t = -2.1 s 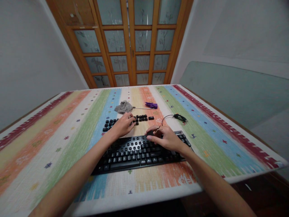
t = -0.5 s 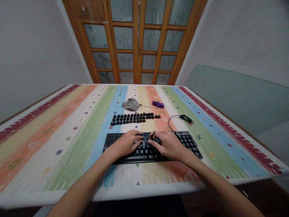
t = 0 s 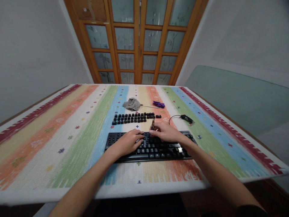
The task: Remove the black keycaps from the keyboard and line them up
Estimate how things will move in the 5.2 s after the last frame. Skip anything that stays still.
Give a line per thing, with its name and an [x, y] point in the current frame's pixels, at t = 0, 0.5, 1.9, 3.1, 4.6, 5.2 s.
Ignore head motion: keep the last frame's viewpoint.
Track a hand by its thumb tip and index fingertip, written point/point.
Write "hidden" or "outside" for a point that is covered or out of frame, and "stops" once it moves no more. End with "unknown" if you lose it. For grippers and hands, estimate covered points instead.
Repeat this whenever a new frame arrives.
keycap puller: [153, 126] [157, 125] [169, 127] [169, 132] [163, 130] [162, 133]
black keycap: [151, 133] [153, 131] [149, 120] [146, 119] stops
left hand: [143, 140]/[146, 139] [148, 141]/[150, 135] [150, 122]/[151, 122] [148, 120]/[149, 122] [142, 140]/[145, 137] [142, 140]/[145, 137]
right hand: [149, 132]/[151, 133] [155, 129]/[154, 129] [164, 131]/[163, 133] [162, 136]/[161, 135] [158, 134]/[159, 134] [158, 137]/[159, 136]

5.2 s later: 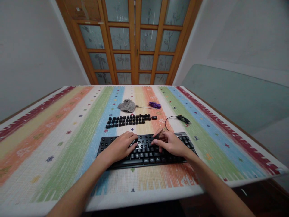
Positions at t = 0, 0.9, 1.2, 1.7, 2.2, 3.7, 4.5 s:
keycap puller: [157, 136] [162, 139] [160, 139] [156, 138] [152, 131] [162, 131] [164, 135]
black keycap: hidden hidden hidden hidden [150, 143] [150, 135] [146, 121]
left hand: [136, 144]/[140, 140] [137, 144]/[139, 141] [137, 144]/[139, 141] [137, 144]/[139, 141] [137, 144]/[140, 141] [149, 137]/[150, 136] [148, 123]/[147, 124]
right hand: [152, 141]/[154, 140] [158, 145]/[157, 142] [156, 144]/[155, 142] [151, 145]/[151, 143] [149, 137]/[148, 136] [159, 134]/[155, 132] [159, 141]/[158, 140]

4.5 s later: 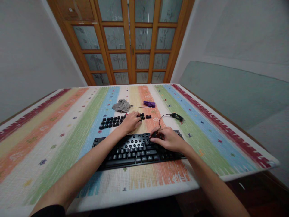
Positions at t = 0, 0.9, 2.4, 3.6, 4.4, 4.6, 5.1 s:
keycap puller: [156, 133] [152, 134] [149, 129] [155, 131] [153, 130] [155, 128] [158, 126]
black keycap: hidden hidden [146, 141] [144, 136] [145, 134] [144, 126] [143, 120]
left hand: [142, 122]/[141, 123] [141, 121]/[139, 122] [135, 142]/[136, 140] [148, 143]/[148, 133] [144, 136]/[145, 136] [143, 128]/[144, 127] [145, 122]/[144, 122]
right hand: [151, 139]/[150, 139] [149, 141]/[148, 139] [145, 136]/[145, 136] [151, 135]/[149, 132] [149, 134]/[148, 134] [150, 132]/[150, 131] [153, 130]/[152, 129]

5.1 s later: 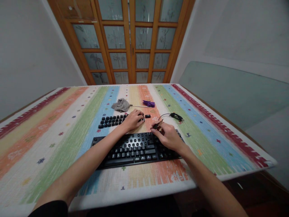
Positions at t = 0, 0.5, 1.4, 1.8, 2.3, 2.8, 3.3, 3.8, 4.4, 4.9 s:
keycap puller: [157, 125] [158, 130] [158, 130] [160, 131] [165, 134] [159, 132] [159, 134] [161, 135] [154, 134] [161, 131]
left hand: [144, 121]/[143, 122] [144, 121]/[143, 122] [143, 121]/[142, 122] [142, 121]/[143, 121] [138, 140]/[139, 138] [136, 146]/[138, 143] stops
right hand: [152, 130]/[151, 129] [155, 136]/[152, 135] [154, 137]/[153, 135] [155, 138]/[154, 135] [159, 141]/[159, 137] [154, 140]/[155, 140] [153, 141]/[155, 141] [156, 140]/[157, 142] [150, 141]/[150, 140] [156, 138]/[156, 137]

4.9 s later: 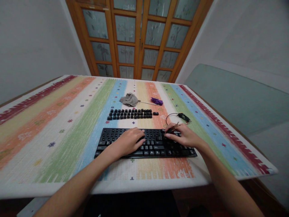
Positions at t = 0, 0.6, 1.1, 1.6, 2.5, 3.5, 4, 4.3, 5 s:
keycap puller: [171, 129] [173, 134] [170, 130] [165, 128] [168, 130] [162, 131] [164, 130] [163, 126] [166, 124]
left hand: [145, 141]/[145, 139] [145, 140]/[146, 138] [145, 140]/[146, 138] [145, 140]/[146, 137] [162, 141]/[161, 136] [159, 140]/[159, 139] [152, 143]/[154, 138] [152, 145]/[152, 138] [158, 138]/[156, 133]
right hand: [166, 135]/[165, 134] [168, 138]/[166, 137] [163, 136]/[165, 138] [162, 134]/[161, 133] [164, 135]/[163, 136] [159, 138]/[160, 139] [160, 136]/[159, 135] [159, 131]/[159, 132] [163, 128]/[160, 129]

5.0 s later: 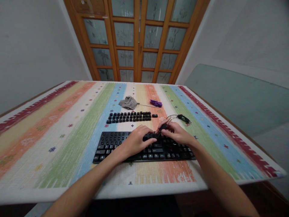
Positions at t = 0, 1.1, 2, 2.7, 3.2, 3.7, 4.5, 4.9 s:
keycap puller: [163, 126] [174, 120] [174, 122] [171, 132] [159, 136] [113, 138] [117, 134] [120, 140]
black keycap: [156, 136] [157, 118] [154, 118] stops
left hand: [156, 141]/[154, 136] [156, 120]/[156, 119] [153, 119]/[152, 119] [149, 131]/[149, 130] [106, 147]/[108, 140] [97, 154]/[98, 145] [102, 147]/[106, 149] [101, 147]/[102, 152]
right hand: [161, 131]/[158, 131] [169, 122]/[169, 121] [168, 123]/[167, 122] [166, 141]/[164, 139] [154, 142]/[152, 140] [104, 147]/[105, 142] [111, 138]/[114, 139] [115, 143]/[118, 144]

